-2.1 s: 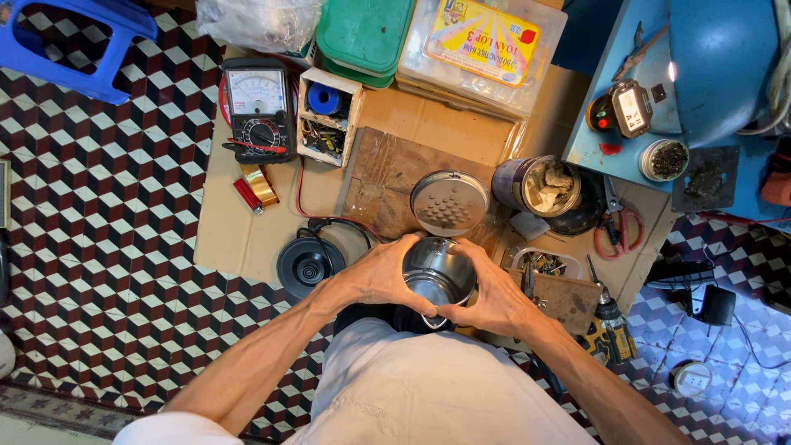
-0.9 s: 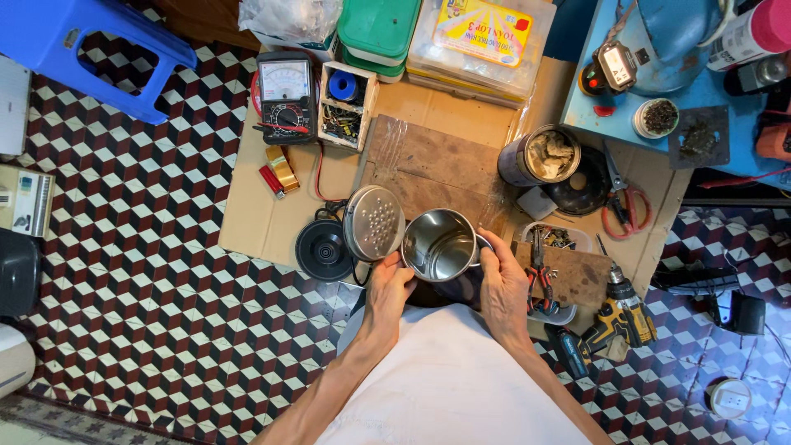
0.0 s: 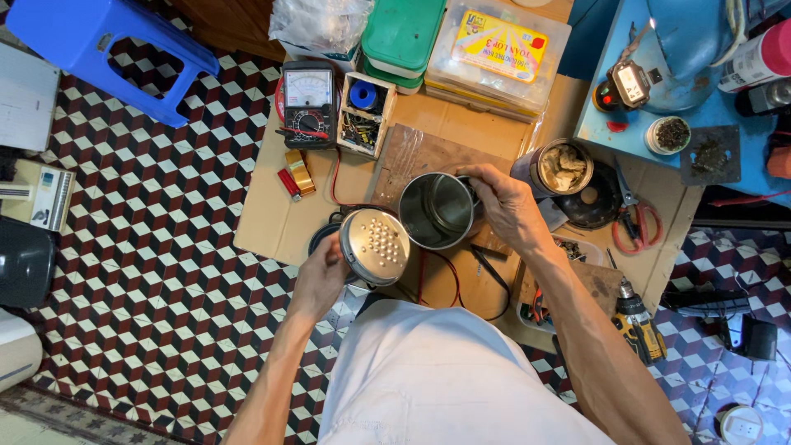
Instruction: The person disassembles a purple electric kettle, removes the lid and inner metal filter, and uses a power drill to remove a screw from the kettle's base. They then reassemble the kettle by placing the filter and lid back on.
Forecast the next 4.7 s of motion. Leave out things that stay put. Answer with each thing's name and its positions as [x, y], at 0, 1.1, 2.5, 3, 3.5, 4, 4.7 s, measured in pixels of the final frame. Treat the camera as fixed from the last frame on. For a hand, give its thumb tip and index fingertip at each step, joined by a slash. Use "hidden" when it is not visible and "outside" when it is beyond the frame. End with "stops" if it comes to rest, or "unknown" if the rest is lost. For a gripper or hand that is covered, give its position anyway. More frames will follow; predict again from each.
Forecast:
purple electric kettle with hinged lid: [439, 213] [467, 209] [485, 191] [514, 200] [511, 201] [495, 202] [456, 220]
left hand: [351, 261]/[346, 234] [456, 291]/[451, 262] [422, 226]/[430, 212] [501, 237]/[477, 181] [483, 241]/[456, 186] [484, 254]/[443, 206] [436, 270]/[418, 202]
right hand: [472, 183]/[462, 177] [529, 173]/[489, 176] [514, 201]/[533, 179] [515, 211]/[545, 190] [541, 212]/[549, 192] [522, 193]/[527, 180] [475, 217]/[474, 211]

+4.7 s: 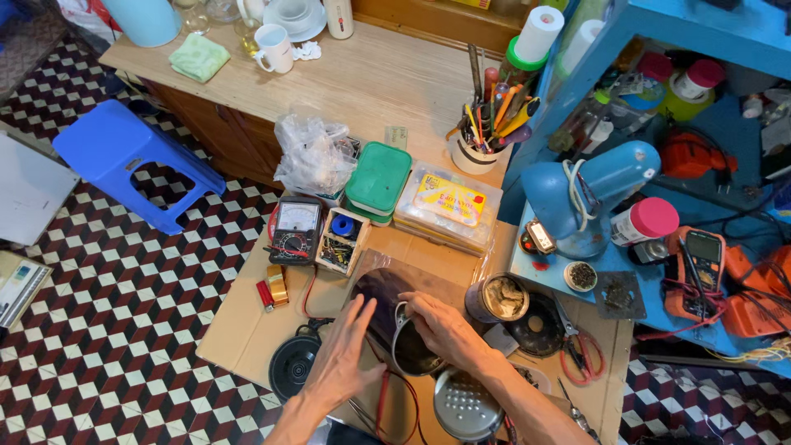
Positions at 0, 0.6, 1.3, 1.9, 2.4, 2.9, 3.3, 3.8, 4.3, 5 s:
purple electric kettle with hinged lid: [398, 321] [393, 307] [423, 304] [411, 306] [429, 315] [430, 310] [420, 303] [413, 310] [406, 329] [397, 292]
cream cup of hand tools: [476, 147] [476, 147] [476, 147] [476, 147] [495, 143] [484, 143] [478, 150] [478, 144] [467, 144] [467, 144]
left hand: [380, 370]/[367, 304] [404, 357]/[405, 280] [412, 323]/[405, 271] [385, 322]/[400, 266] [518, 158]/[474, 137] [501, 152]/[459, 139] [463, 142]/[468, 125] [468, 138]/[464, 135] [433, 102]/[433, 101] [394, 339]/[386, 251]
right hand: [413, 319]/[412, 313] [414, 318]/[406, 301] [396, 310]/[406, 307] [413, 306]/[416, 310] [408, 327]/[413, 329] [445, 304]/[450, 304] [517, 292]/[522, 292] [686, 251]/[693, 254] [423, 330]/[427, 329] [400, 292]/[402, 299]

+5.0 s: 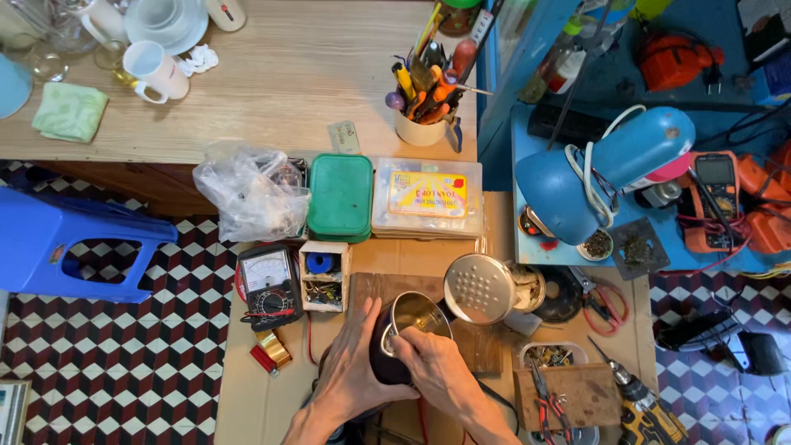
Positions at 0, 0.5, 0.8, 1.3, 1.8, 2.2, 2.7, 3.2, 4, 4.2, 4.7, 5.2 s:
purple electric kettle with hinged lid: [398, 340] [392, 339] [400, 337] [416, 328] [411, 331] [398, 322] [396, 356] outside outside outside outside outside
blue-handled cutting pliers: [455, 132] [455, 132] [455, 132] [445, 135] [460, 132] [442, 195] [597, 421] outside outside outside outside outside
left hand: [411, 393]/[372, 297] [410, 375]/[369, 300] [417, 372]/[373, 302] [412, 337]/[395, 303] [410, 336]/[394, 298] [418, 357]/[381, 288] [417, 395]/[359, 322] outside outside outside outside outside
right hand: [401, 340]/[405, 345] [442, 244]/[433, 259] [454, 151]/[470, 130] [438, 142]/[447, 134] [453, 141]/[461, 131] [448, 224]/[458, 210] [566, 414]/[567, 382] outside outside outside outside outside

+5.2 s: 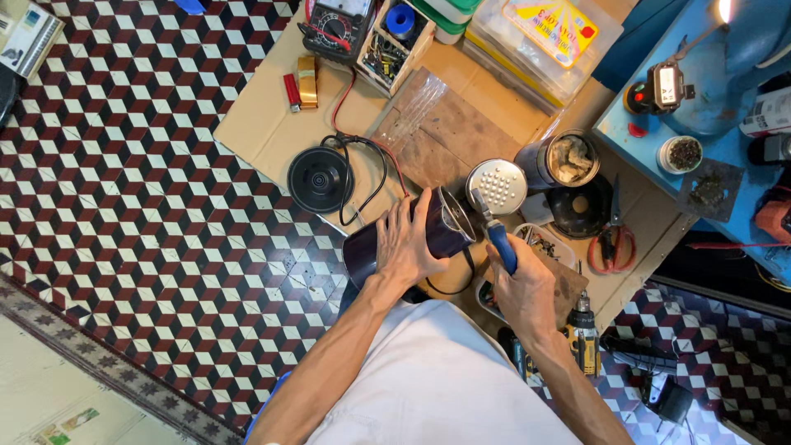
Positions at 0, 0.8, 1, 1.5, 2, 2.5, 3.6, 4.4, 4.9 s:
purple electric kettle with hinged lid: [408, 237] [418, 240] [437, 233] [442, 248] [447, 209] [455, 137] [459, 124] [488, 86] [493, 79]
blue-handled cutting pliers: [494, 232] [485, 214] [486, 203] [480, 206] [483, 138] [497, 182] [481, 147] [495, 159] [487, 140]
left hand: [442, 263]/[422, 190] [458, 263]/[415, 195] [466, 264]/[404, 205] [451, 188]/[450, 177] [430, 157]/[421, 145] [415, 121]/[406, 120] [423, 186]/[424, 199] [464, 153]/[468, 166] [468, 151]/[468, 151]
right hand: [487, 254]/[495, 238] [467, 235]/[466, 230] [466, 231]/[469, 226] [468, 234]/[472, 229] [478, 168]/[485, 145] [470, 191]/[466, 196] [465, 166]/[495, 157] [448, 169]/[531, 148] [459, 166]/[523, 126]

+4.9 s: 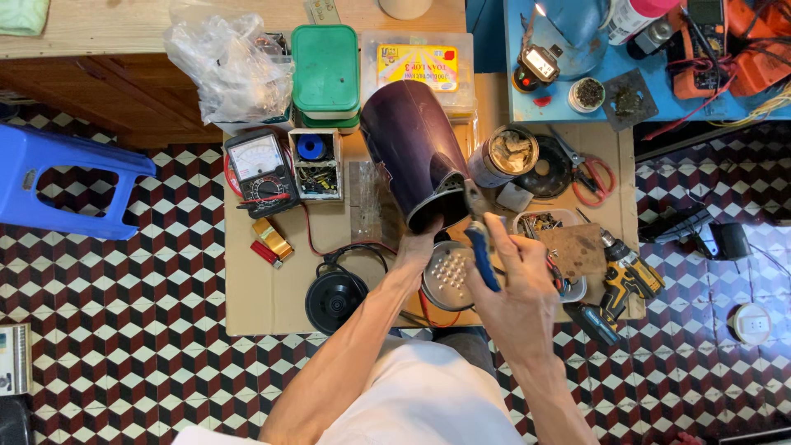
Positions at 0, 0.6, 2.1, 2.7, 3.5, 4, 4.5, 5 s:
purple electric kettle with hinged lid: [417, 155] [419, 170] [426, 166] [432, 150] [442, 202] [432, 209] [431, 197] [433, 200]
blue-handled cutting pliers: [478, 235] [501, 235] [467, 224] [474, 223] [547, 227] [486, 233] [473, 264] hidden
left hand: [441, 217]/[437, 212] [438, 226]/[443, 230] [441, 227]/[455, 237] [445, 226]/[452, 230] [444, 233]/[455, 248] [441, 233]/[464, 252] [416, 240]/[449, 251] [426, 184]/[404, 165]
right hand: [471, 264]/[498, 212] [491, 267]/[519, 217] [459, 256]/[479, 203] [468, 255]/[489, 198] [526, 258]/[561, 209] [474, 244]/[501, 218] [481, 241]/[478, 218] [438, 248]/[467, 219]

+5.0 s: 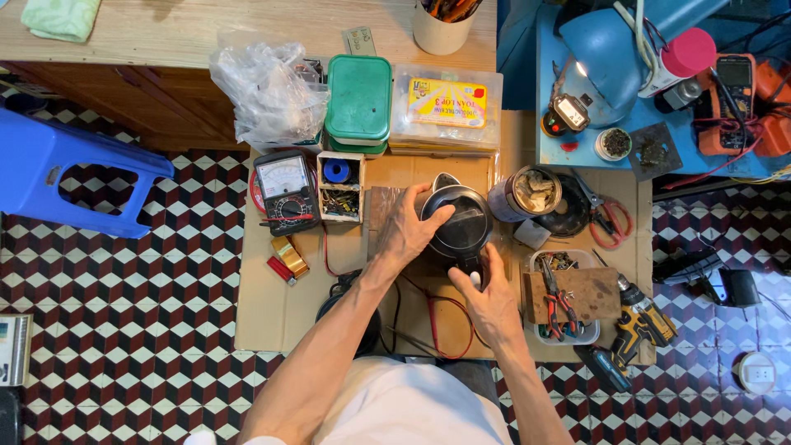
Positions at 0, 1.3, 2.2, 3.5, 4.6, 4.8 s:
left hand: [448, 208]/[426, 186] [449, 210]/[438, 192] [464, 249]/[447, 211] [459, 226]/[444, 209] [473, 238]/[450, 210] [476, 239]/[457, 211]
right hand: [456, 273]/[486, 244] [472, 281]/[482, 263] [471, 283]/[480, 271] [460, 275]/[472, 264] stops

